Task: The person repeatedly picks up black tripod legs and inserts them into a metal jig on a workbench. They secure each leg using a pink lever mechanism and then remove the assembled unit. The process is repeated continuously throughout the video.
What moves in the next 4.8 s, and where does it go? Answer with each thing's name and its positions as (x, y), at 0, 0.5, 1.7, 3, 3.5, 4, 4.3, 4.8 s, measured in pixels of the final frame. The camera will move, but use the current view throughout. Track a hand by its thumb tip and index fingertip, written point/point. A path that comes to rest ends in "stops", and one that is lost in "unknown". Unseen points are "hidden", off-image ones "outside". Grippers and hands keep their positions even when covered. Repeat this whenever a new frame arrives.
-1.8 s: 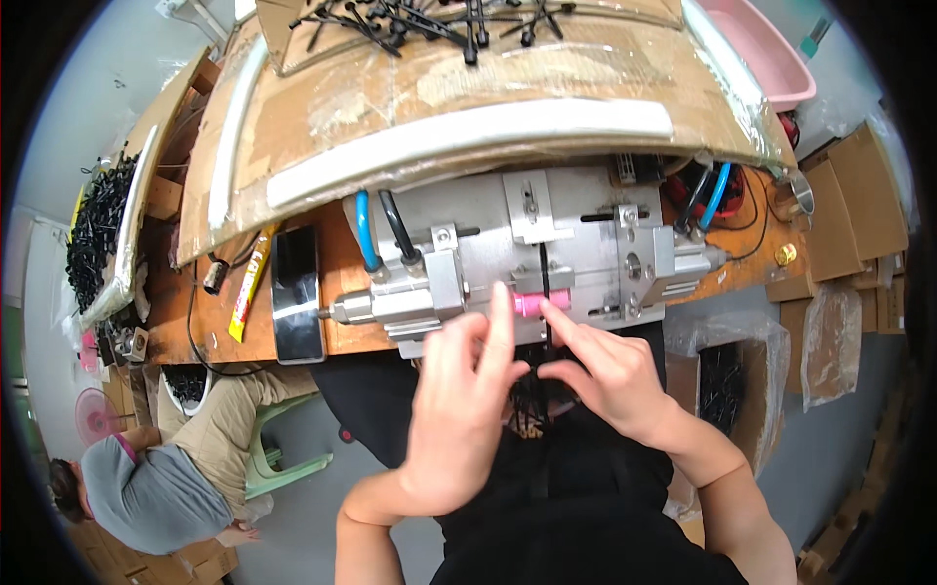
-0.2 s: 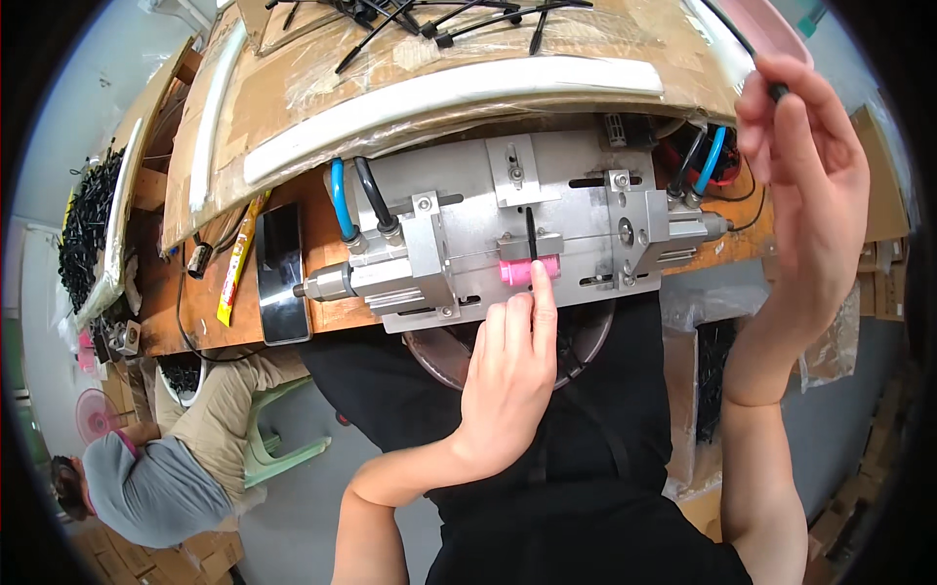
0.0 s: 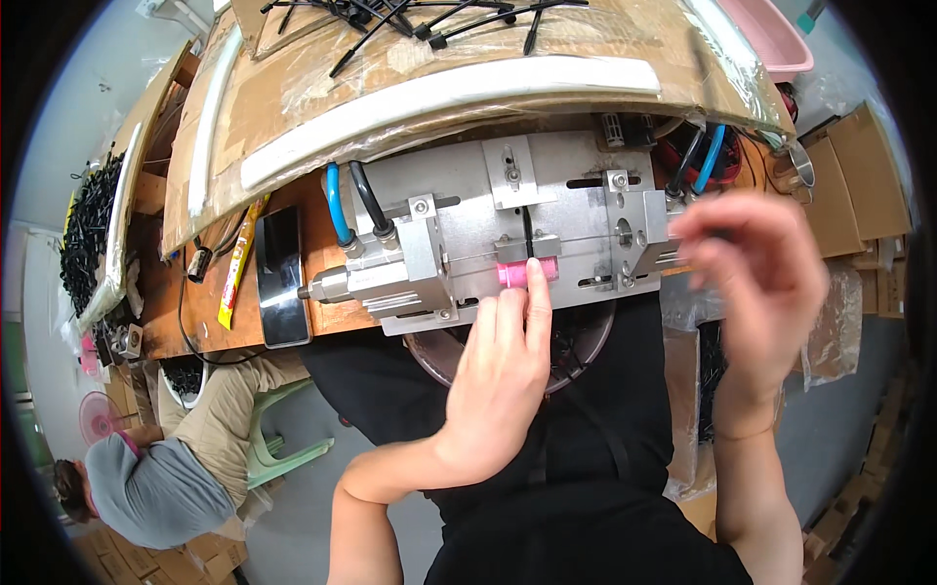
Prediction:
black tripod leg: (704, 95) (541, 260) (531, 262) hidden hidden hidden hidden hidden
black tripod leg: hidden (507, 17) (420, 33) (407, 64) (367, 75) (541, 257) (541, 254) (541, 269)
black tripod leg: hidden hidden hidden outside (562, 15) (789, 29) (823, 81) (560, 265)
left hand: (519, 336)/(533, 261) (468, 47)/(483, 38) (380, 53)/(382, 30) (401, 127)/(388, 117) (370, 124)/(365, 86) (533, 334)/(546, 271) (529, 329)/(542, 260) (458, 50)/(497, 17)
right hand: (688, 250)/(699, 177) (545, 328)/(544, 266) outside (605, 7)/outside (601, 24)/(595, 10) (791, 80)/(776, 49) (822, 146)/(813, 112) (556, 339)/(565, 274)

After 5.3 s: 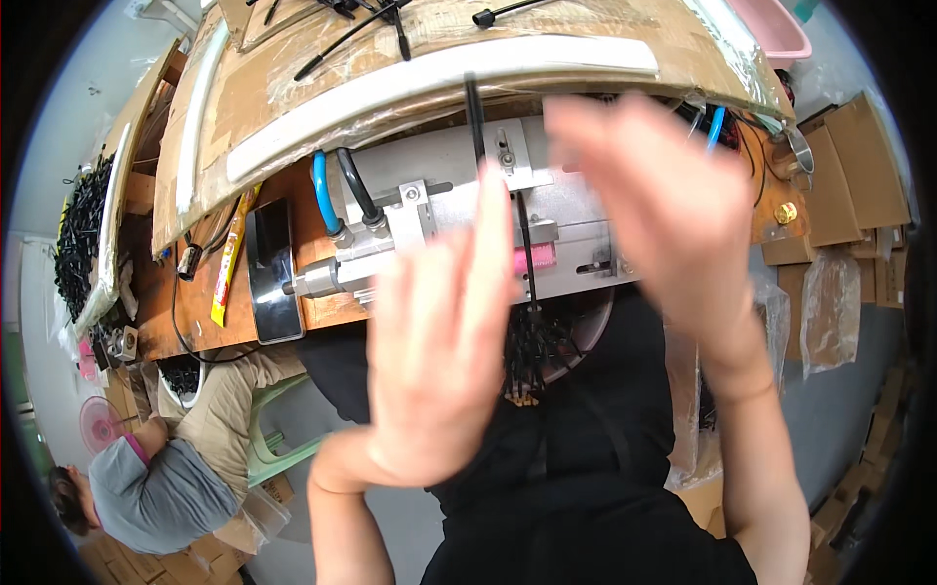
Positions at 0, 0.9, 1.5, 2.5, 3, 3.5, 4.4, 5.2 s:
black tripod leg: (520, 6) (544, 261) hidden hidden hidden hidden hidden hidden
black tripod leg: hidden hidden hidden hidden outside (534, 241) hidden hidden
black tripod leg: hidden hidden hidden hidden outside outside (534, 253) hidden
left hand: (483, 284)/(491, 164) outside/(363, 6) (518, 341)/(535, 267) outside (327, 8)/outside (550, 324)/(541, 247) (409, 28)/(396, 20) (520, 335)/(533, 260)
right hand: (580, 172)/(560, 133) (550, 328)/(548, 287) (591, 308)/(614, 244) outside outside (790, 29)/outside (537, 324)/(533, 260) outside

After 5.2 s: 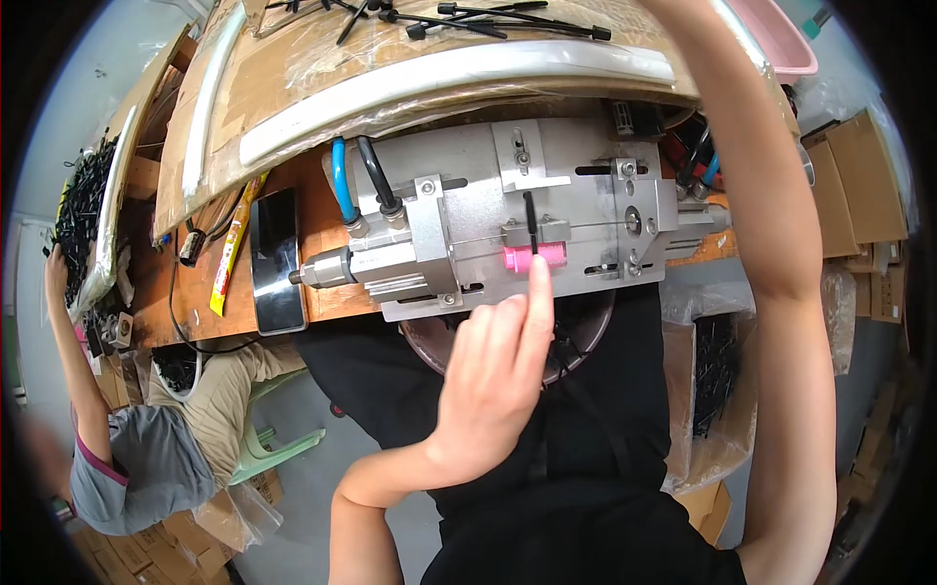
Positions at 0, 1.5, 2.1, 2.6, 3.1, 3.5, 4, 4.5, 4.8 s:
black tripod leg: hidden (359, 77) (537, 238) hidden hidden hidden hidden hidden hidden
black tripod leg: hidden hidden hidden (415, 27) (445, 152) (542, 239) hidden hidden hidden
black tripod leg: hidden hidden hidden (494, 19) (622, 14) (757, 46) (541, 254) (534, 259) hidden
black tripod leg: hidden hidden hidden hidden (478, 4) (478, 4) (470, 11) (503, 213) (539, 242)
black tripod leg: (539, 25) (539, 25) (539, 25) (539, 25) (539, 25) (539, 25) (539, 25) (539, 25) (611, 29)
left hand: (521, 331)/(536, 257) (357, 156)/(377, 38) (535, 321)/(540, 244) (372, 27)/(384, 9) (413, 280)/(433, 183) (532, 314)/(541, 243) (424, 38)/(435, 24) (511, 307)/(510, 234) (542, 320)/(544, 252)
right hand: outside (536, 325)/(536, 254) (647, 280)/(660, 214) (442, 9)/(453, 5) outside (799, 123)/(770, 76) (544, 322)/(547, 265) (587, 49)/(584, 10) (601, 9)/outside

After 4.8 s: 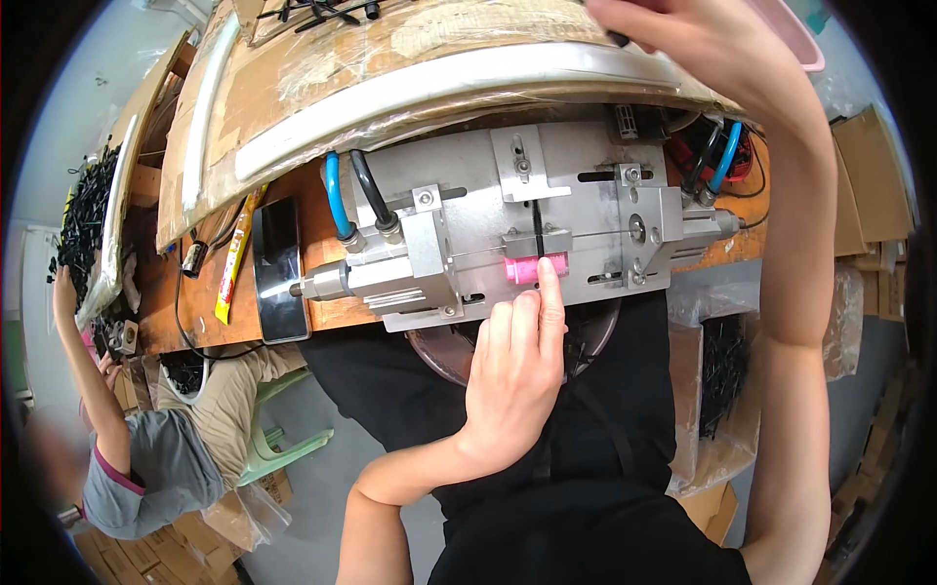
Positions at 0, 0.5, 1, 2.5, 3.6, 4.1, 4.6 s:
black tripod leg: (540, 252) (539, 302) hidden hidden hidden hidden hidden
black tripod leg: (611, 29) (559, 269) (536, 261) hidden hidden hidden hidden
black tripod leg: hidden hidden (326, 28) (258, 127) (354, 90) (535, 250) (542, 258)
black tripod leg: hidden hidden hidden hidden hidden (406, 35) (397, 56)
left hand: (545, 329)/(545, 262) outside (489, 287)/(493, 212) (252, 156)/(260, 144) (422, 240)/(368, 115) (550, 327)/(544, 257) (504, 105)/(500, 49)
right hand: (599, 8)/outside (556, 343)/(555, 297) (546, 337)/(554, 264) outside outside unknown

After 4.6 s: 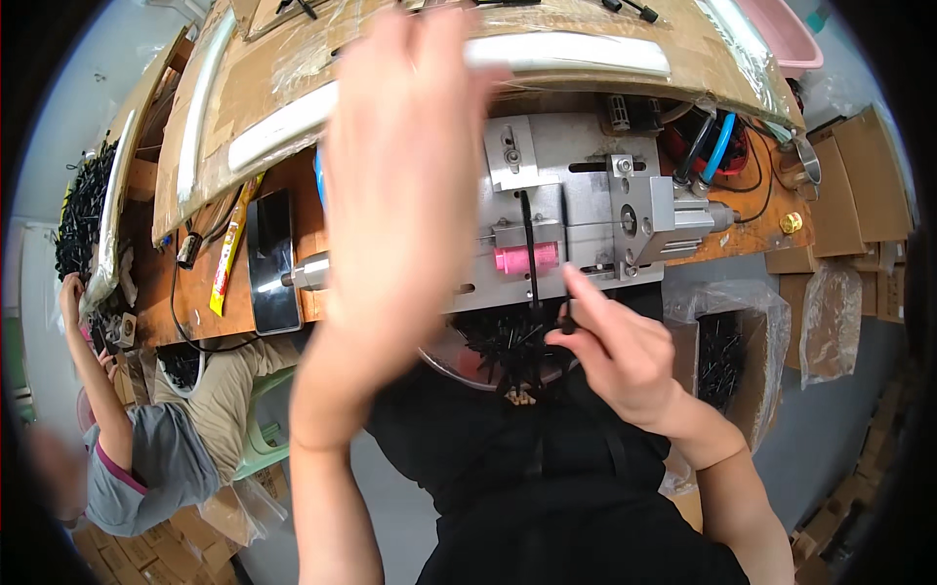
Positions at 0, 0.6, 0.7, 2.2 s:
black tripod leg: (565, 249) (524, 252) (524, 252) hidden
black tripod leg: (386, 50) (373, 80) (372, 77) hidden
black tripod leg: (632, 4) (632, 4) (632, 4) (531, 250)
black tripod leg: (456, 15) (456, 15) (456, 15) (401, 37)
left hand: (489, 96)/(484, 41) (384, 87)/(373, 65) (383, 83)/(370, 63) (359, 85)/(397, 17)
right hand: (558, 331)/(571, 264) (637, 68)/(640, 39) (652, 0)/outside (543, 327)/(542, 240)

